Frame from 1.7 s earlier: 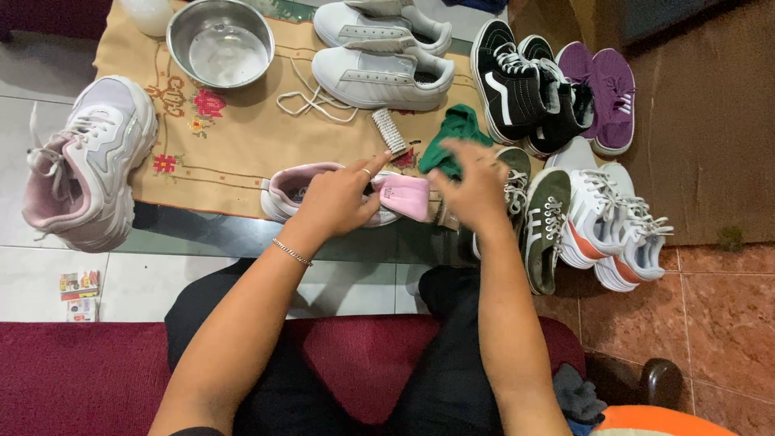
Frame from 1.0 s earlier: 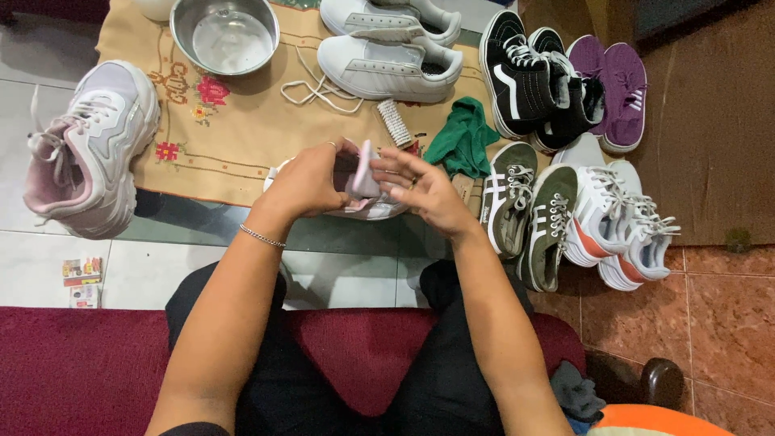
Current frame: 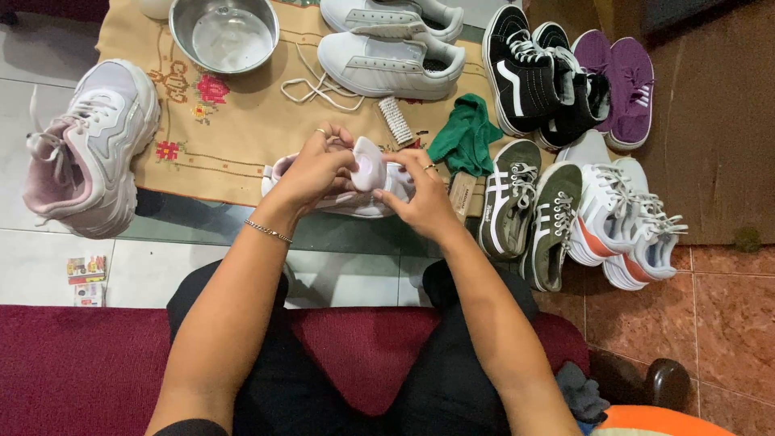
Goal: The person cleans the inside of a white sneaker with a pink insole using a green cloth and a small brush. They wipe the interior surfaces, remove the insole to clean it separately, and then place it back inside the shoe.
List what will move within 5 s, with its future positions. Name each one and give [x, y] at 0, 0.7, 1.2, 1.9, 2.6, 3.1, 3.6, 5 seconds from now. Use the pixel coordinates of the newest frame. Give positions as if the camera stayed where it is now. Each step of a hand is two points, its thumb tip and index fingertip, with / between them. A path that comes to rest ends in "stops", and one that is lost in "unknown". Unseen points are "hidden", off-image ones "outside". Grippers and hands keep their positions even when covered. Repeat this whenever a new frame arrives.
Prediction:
left hand: [354, 167]/[349, 140] [382, 197]/[374, 166] [375, 196]/[357, 180] [379, 212]/[383, 151] [355, 181]/[369, 147] [355, 194]/[371, 155] [359, 196]/[369, 144] [376, 194]/[380, 153]
right hand: [375, 195]/[382, 158] [372, 185]/[382, 177] [388, 204]/[388, 169] [374, 191]/[372, 174] [373, 188]/[372, 176] [470, 154]/[482, 138] [447, 172]/[459, 143] [375, 181]/[378, 162]

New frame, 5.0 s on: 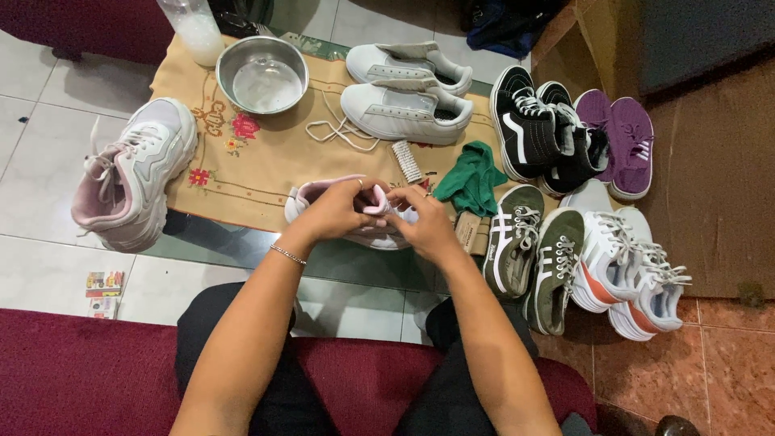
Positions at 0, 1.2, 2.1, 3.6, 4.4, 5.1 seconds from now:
green cloth: [471, 179] [516, 178] [376, 226] [432, 232] [483, 194] [492, 175]
left hand: [384, 228]/[390, 190] [383, 208]/[387, 173] [397, 189]/[398, 157] [403, 226]/[410, 177] [387, 234]/[404, 195] [379, 241]/[385, 171]
right hand: [384, 215]/[387, 197] [555, 172]/[544, 172] [398, 193]/[396, 198] [432, 204]/[432, 185] [493, 181]/[520, 161] [403, 226]/[403, 192]

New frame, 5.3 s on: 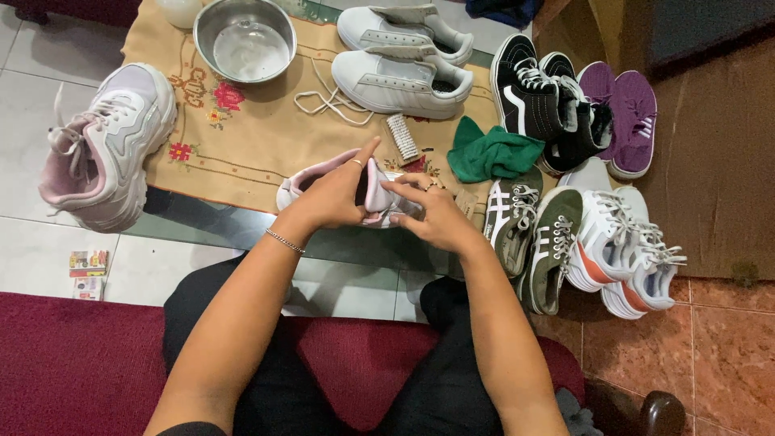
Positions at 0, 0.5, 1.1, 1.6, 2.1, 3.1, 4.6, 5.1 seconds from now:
white sneaker with pink lining: [354, 193] [358, 197] [356, 196] [355, 194] [357, 197] [367, 214] [373, 215] [371, 220]
left hand: [369, 220]/[375, 136] [364, 189]/[354, 177] [351, 224]/[350, 155] [345, 213]/[348, 158] [347, 223]/[354, 158] [392, 258]/[371, 254] [350, 210]/[383, 183] [354, 220]/[380, 189]
right hand: [391, 216]/[382, 185] [421, 192]/[415, 169] [446, 193]/[438, 175] [444, 186]/[440, 171] [413, 197]/[423, 173] [374, 187]/[370, 161] [398, 218]/[393, 183] [451, 250]/[467, 186]

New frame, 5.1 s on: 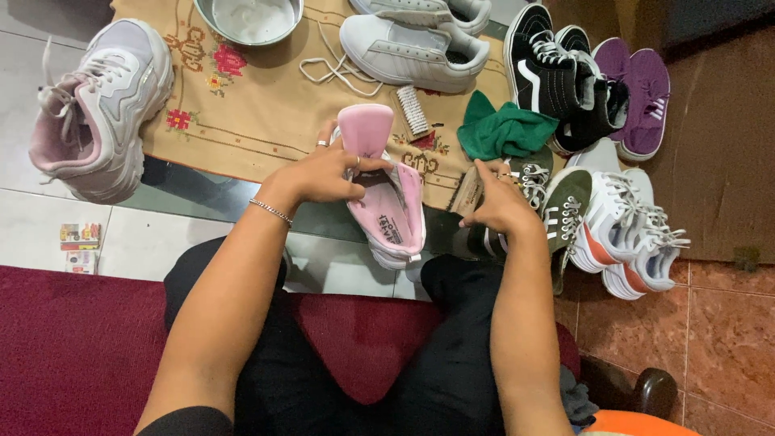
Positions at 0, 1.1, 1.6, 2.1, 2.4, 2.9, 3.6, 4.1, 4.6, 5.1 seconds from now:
green cloth: [503, 130] [528, 151] [377, 191] [440, 221] [616, 188] [420, 192] [415, 193] [410, 202] stops
left hand: [363, 196]/[390, 165] [363, 195]/[388, 164] [362, 206]/[393, 168] stops
right hand: [459, 229]/[476, 164] [570, 147]/[589, 135] [325, 252]/[366, 208] [476, 207]/[449, 214] [670, 196]/[677, 166] [392, 243]/[394, 200] [386, 228]/[384, 202] [382, 235]/[383, 201] [382, 235]/[381, 196] [382, 237]/[380, 203]

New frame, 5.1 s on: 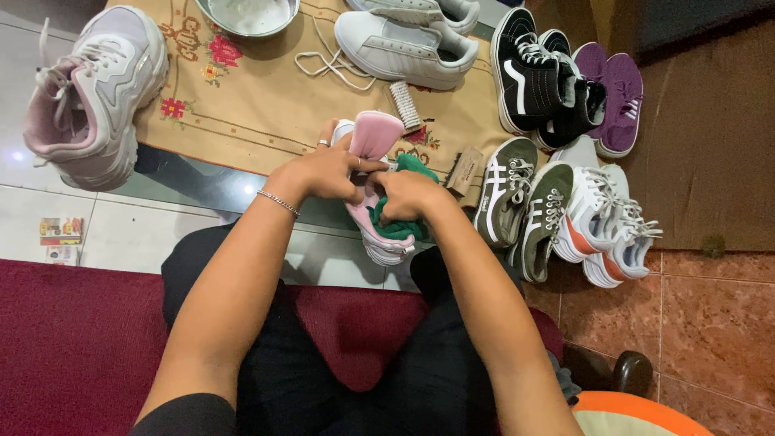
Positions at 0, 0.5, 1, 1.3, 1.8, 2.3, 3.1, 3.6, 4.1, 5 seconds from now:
white sneaker with pink lining: [372, 193] [371, 193] [374, 194] [375, 191] [365, 185] [371, 187] [378, 195] [375, 194] [376, 196] [390, 170]
green cloth: [404, 191] [403, 188] [430, 190] [573, 126] [389, 163] [390, 170] [508, 101] [489, 125] stops
left hand: [359, 201]/[385, 166] [357, 201]/[384, 166] [358, 200]/[385, 164] [357, 196]/[389, 163] [363, 204]/[376, 168] [365, 204]/[367, 159] [360, 187]/[393, 145] [359, 142]/[372, 82] [352, 196]/[362, 162] [373, 156]/[335, 125]
right hand: [378, 224]/[375, 193] [386, 215]/[383, 194] [430, 198]/[438, 177] [616, 126]/[611, 125] [333, 243]/[361, 185] [350, 230]/[375, 208] [519, 117]/[543, 93] [467, 160]/[514, 124] [405, 188]/[406, 154] [428, 173]/[422, 147]

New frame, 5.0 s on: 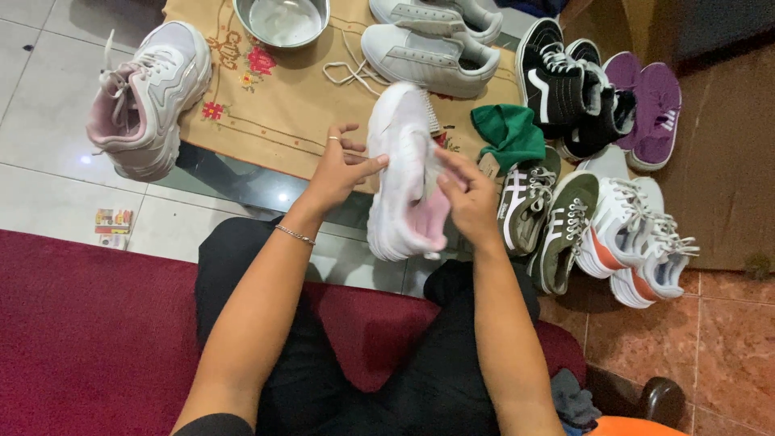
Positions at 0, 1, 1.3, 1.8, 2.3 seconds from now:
white sneaker with pink lining: [403, 173] [395, 150] [368, 129] [402, 107] [381, 116]
left hand: [387, 158]/[355, 130] [413, 168]/[397, 128] [380, 133]/[362, 111] [387, 151]/[361, 105] [387, 146]/[368, 109]
right hand: [440, 177]/[434, 151] [414, 173]/[434, 135] [396, 193]/[417, 137] [454, 158]/[457, 133] [427, 181]/[451, 142]

